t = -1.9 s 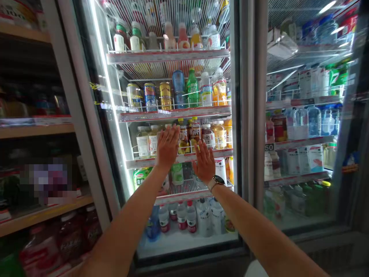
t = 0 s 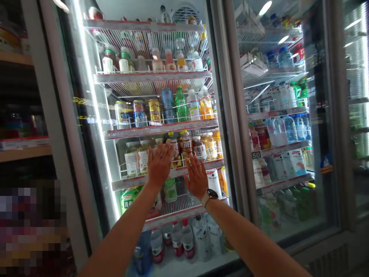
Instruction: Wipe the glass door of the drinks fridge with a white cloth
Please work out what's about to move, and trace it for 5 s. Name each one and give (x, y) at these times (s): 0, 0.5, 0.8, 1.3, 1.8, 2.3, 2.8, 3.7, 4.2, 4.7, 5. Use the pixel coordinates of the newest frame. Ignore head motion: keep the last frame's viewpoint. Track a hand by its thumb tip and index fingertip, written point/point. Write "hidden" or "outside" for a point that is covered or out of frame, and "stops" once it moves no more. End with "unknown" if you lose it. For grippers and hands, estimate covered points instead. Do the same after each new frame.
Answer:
white cloth: (163, 154) (171, 189) (169, 205) (168, 168) (170, 199) (170, 168) (169, 186) (163, 177) (164, 152) (176, 199) (167, 169)
left hand: (169, 160)/(175, 148) (176, 194)/(182, 183) (172, 207)/(182, 199) (173, 171)/(179, 159) (172, 200)/(182, 191) (174, 172)/(181, 161) (172, 189)/(181, 178) (149, 171)/(143, 156) stops
right hand: (185, 174)/(186, 159) (186, 174)/(186, 159) (186, 174)/(186, 158) (186, 174)/(187, 159) (186, 174)/(187, 159) (186, 174)/(187, 159) (186, 174)/(187, 160) (158, 192)/(153, 177) (157, 168)/(151, 152) (174, 210)/(164, 199) (163, 181)/(155, 167)

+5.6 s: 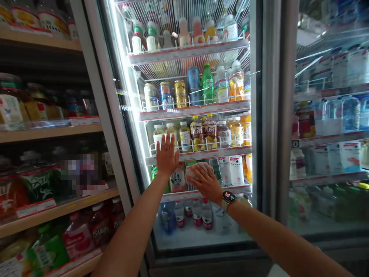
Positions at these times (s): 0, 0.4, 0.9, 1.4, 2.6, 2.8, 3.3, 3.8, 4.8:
white cloth: (197, 172) (190, 135) (198, 169) (197, 134) (197, 155) (199, 173) (193, 124) (201, 178) (203, 166)
right hand: (195, 182)/(185, 176) (184, 145)/(178, 133) (194, 179)/(186, 170) (190, 144)/(185, 131) (190, 166)/(185, 153) (193, 185)/(187, 174) (185, 137)/(182, 122) (195, 190)/(189, 179) (195, 176)/(191, 164)

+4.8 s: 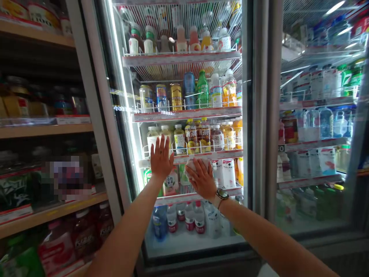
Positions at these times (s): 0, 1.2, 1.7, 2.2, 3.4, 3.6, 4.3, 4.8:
white cloth: (197, 168) (171, 153) (164, 179) (156, 132) (195, 165) (198, 185) (211, 133) (208, 178)
left hand: (173, 152)/(168, 137) (150, 161)/(142, 147) (150, 164)/(141, 149) (150, 165)/(141, 149) (151, 162)/(143, 148) (176, 157)/(169, 142) (192, 154)/(188, 139) (192, 154)/(188, 139)
right hand: (189, 178)/(185, 167) (167, 161)/(158, 149) (161, 189)/(151, 181) (149, 143)/(141, 129) (190, 173)/(183, 163) (193, 195)/(186, 186) (204, 142)/(202, 127) (203, 184)/(198, 174)

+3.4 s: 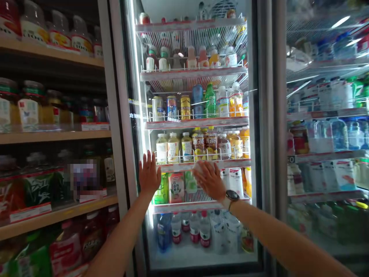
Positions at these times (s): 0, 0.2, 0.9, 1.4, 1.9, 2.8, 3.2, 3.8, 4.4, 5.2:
white cloth: (204, 172) (206, 192) (219, 140) (216, 185) (211, 158) (166, 139) (158, 187) (199, 126) (209, 188) (210, 172)
left hand: (161, 167)/(155, 153) (185, 163)/(179, 149) (201, 160)/(198, 146) (200, 160)/(197, 146) (200, 161)/(198, 146) (154, 160)/(141, 144) (152, 162)/(143, 145) (157, 160)/(146, 145) (197, 160)/(195, 146) (199, 164)/(194, 150)
right hand: (198, 180)/(192, 170) (201, 202)/(194, 193) (212, 149)/(211, 135) (211, 192)/(206, 181) (204, 167)/(202, 154) (158, 148)/(154, 134) (154, 198)/(146, 191) (193, 136)/(189, 121) (203, 197)/(197, 185) (203, 180)/(201, 167)

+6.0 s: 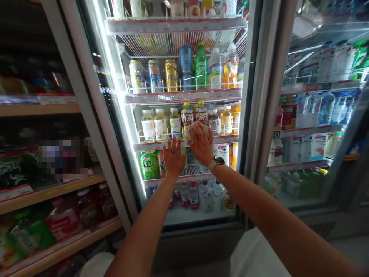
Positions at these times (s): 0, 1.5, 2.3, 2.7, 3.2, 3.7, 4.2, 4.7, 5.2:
white cloth: (198, 133) (194, 162) (165, 175) (152, 144) (154, 145) (161, 163) (192, 130) (197, 156) (199, 133)
left hand: (185, 152)/(180, 139) (185, 154)/(179, 140) (142, 153)/(133, 140) (140, 154)/(133, 140) (140, 154)/(133, 141) (140, 154)/(133, 140) (140, 152)/(132, 139) (184, 149)/(178, 135) (184, 149)/(179, 136)
right hand: (190, 142)/(189, 128) (190, 169)/(183, 159) (164, 181)/(152, 175) (147, 154)/(138, 142) (151, 155)/(138, 146) (159, 173)/(148, 165) (187, 140)/(179, 127) (192, 165)/(187, 154) (194, 142)/(190, 128)

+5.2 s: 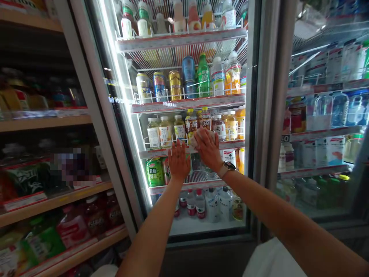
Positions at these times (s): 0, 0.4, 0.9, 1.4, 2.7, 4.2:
white cloth: (204, 139) (205, 164) (202, 149) (204, 175) (193, 154) (192, 157)
right hand: (198, 149)/(194, 135) (198, 172)/(194, 161) (196, 158)/(193, 146) (199, 181)/(193, 171) (202, 153)/(209, 134) (205, 160)/(207, 145)

